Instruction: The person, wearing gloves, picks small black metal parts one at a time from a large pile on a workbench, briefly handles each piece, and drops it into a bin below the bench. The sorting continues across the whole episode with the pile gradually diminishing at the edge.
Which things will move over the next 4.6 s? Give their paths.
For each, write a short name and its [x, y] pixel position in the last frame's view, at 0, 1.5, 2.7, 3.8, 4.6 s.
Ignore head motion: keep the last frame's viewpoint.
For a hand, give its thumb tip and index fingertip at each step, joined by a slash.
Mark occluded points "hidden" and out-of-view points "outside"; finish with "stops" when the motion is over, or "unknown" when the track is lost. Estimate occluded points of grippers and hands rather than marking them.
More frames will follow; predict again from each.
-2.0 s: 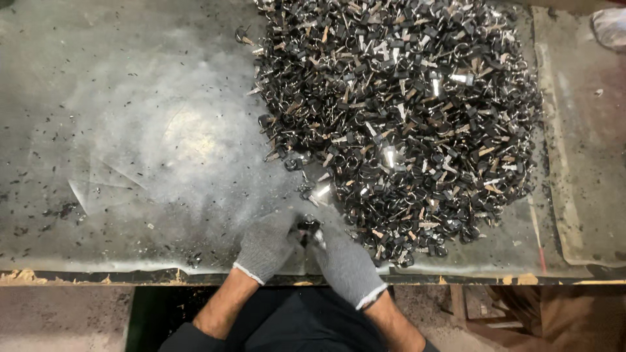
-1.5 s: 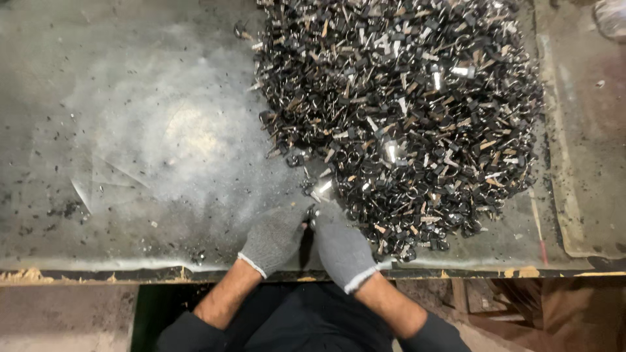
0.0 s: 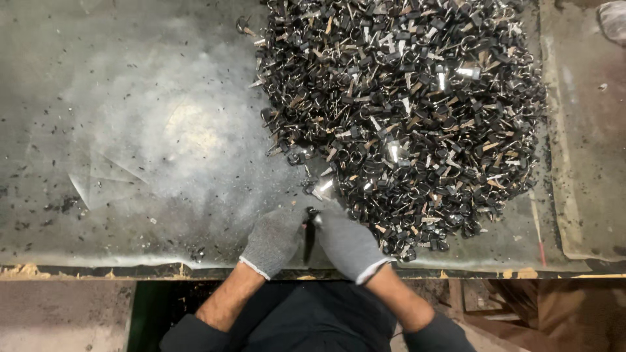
left hand: [301, 227]/[303, 217] [300, 238]/[304, 224] [302, 222]/[301, 215] [302, 220]/[302, 213] [298, 219]/[310, 201]
right hand: [325, 230]/[329, 227] [311, 248]/[324, 241] [310, 226]/[321, 207] [320, 228]/[329, 212] [322, 228]/[325, 219]

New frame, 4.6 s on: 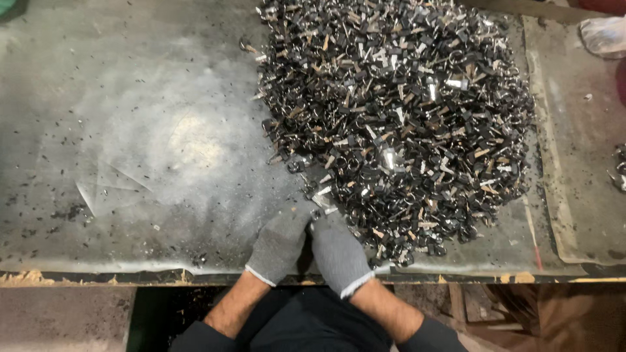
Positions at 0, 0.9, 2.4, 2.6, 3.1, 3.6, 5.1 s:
black-headed keys on a ring: [318, 213] [311, 227] hidden hidden hidden hidden hidden
black-headed keys on a ring: [310, 190] [310, 190] [311, 224] [312, 225] [312, 223] [312, 223] [306, 228]
left hand: [298, 227]/[310, 209] [305, 237]/[301, 233] [303, 238]/[301, 233] [304, 236]/[302, 231] [304, 234]/[305, 218] [299, 241]/[300, 231] [296, 239]/[296, 227]
right hand: [322, 236]/[325, 227] [315, 237]/[324, 235] [319, 248]/[326, 217] [325, 243]/[328, 235] [319, 240]/[326, 239] [318, 238]/[322, 217] [310, 248]/[322, 227]

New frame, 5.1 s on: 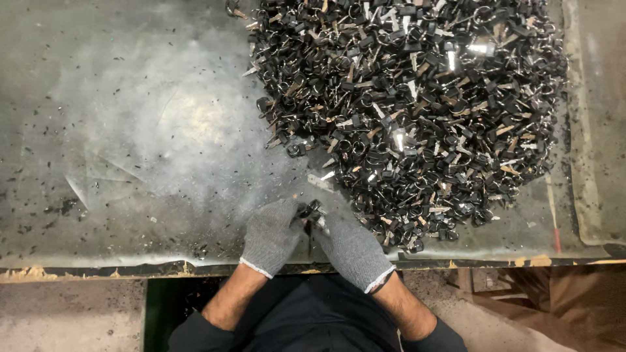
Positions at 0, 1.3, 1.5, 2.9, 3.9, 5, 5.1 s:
black-headed keys on a ring: [310, 211] [311, 203] [314, 203] [324, 208] hidden hidden hidden
black-headed keys on a ring: [298, 148] [298, 148] [298, 148] [298, 148] [304, 181] [322, 201] [326, 201]
left hand: [301, 221]/[300, 208] [305, 218]/[309, 210] [309, 219]/[312, 205] [308, 221]/[308, 204] [310, 185]/[309, 175] [308, 214]/[306, 211] [309, 214]/[313, 204]
right hand: [316, 230]/[327, 207] [329, 212]/[314, 180] [336, 224]/[318, 188] [334, 222]/[343, 220] [332, 230]/[339, 199] [323, 227]/[335, 220] [328, 222]/[331, 212]

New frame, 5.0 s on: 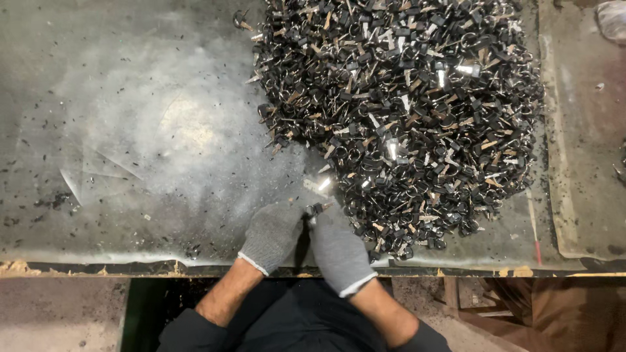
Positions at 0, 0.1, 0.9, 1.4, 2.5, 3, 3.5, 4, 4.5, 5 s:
black-headed keys on a ring: hidden hidden hidden hidden [314, 214] [306, 213] [306, 204] [312, 206] [308, 207] [307, 214]
small dark trimming tool: hidden hidden hidden [303, 236] [325, 225] [304, 239] hidden hidden hidden hidden
left hand: [300, 222]/[299, 219] [301, 222]/[305, 212] [302, 224]/[304, 216] [293, 222]/[295, 200] [313, 220]/[309, 209] [302, 225]/[296, 218] [299, 221]/[306, 204] [297, 222]/[307, 203] [298, 224]/[304, 205] [293, 223]/[304, 212]
right hand: [315, 236]/[326, 230] [320, 231]/[323, 221] [317, 230]/[314, 196] [310, 223]/[311, 210] [327, 239]/[336, 210] [314, 234]/[317, 223] [315, 230]/[319, 205] [319, 227]/[327, 214] [317, 225]/[308, 202] [315, 234]/[318, 225]

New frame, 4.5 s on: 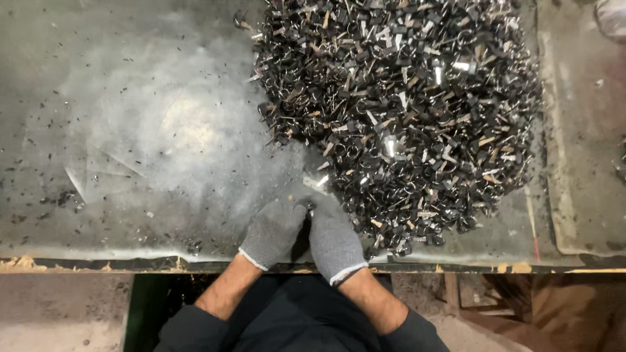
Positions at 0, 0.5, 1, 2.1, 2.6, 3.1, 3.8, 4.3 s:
left hand: [299, 222]/[305, 204] [293, 221]/[304, 210] [297, 224]/[295, 217] [364, 195]/[373, 149] [300, 234]/[306, 195] [304, 236]/[298, 208] [286, 227]/[285, 212] [292, 228]/[292, 220]
right hand: [317, 224]/[308, 201] [315, 232]/[318, 224] [319, 237]/[331, 210] [311, 241]/[315, 221] [333, 269]/[329, 257] [340, 232]/[347, 227] [308, 245]/[313, 230] [315, 228]/[325, 224]

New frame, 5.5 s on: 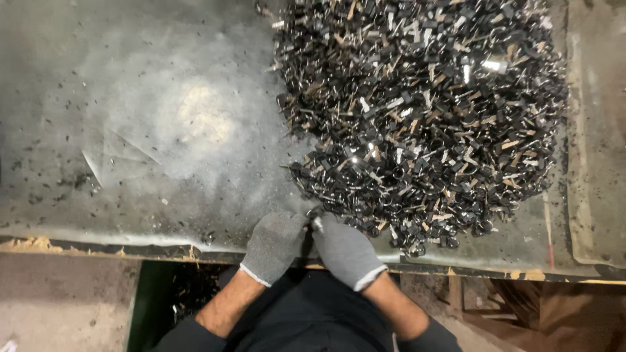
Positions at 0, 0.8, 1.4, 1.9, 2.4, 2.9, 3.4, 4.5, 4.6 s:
left hand: [303, 229]/[302, 223] [298, 231]/[296, 230] [295, 234]/[284, 230] [298, 222]/[291, 197] [295, 228]/[298, 215] [298, 228]/[300, 218] [295, 228]/[298, 213] [298, 229]/[293, 219] [298, 233]/[295, 224]
right hand: [315, 236]/[325, 229] [320, 239]/[328, 224] [334, 235]/[345, 228] [323, 250]/[331, 222] [312, 244]/[322, 231] [322, 233]/[324, 225] [311, 233]/[313, 203] [324, 241]/[325, 210] [318, 241]/[330, 225]

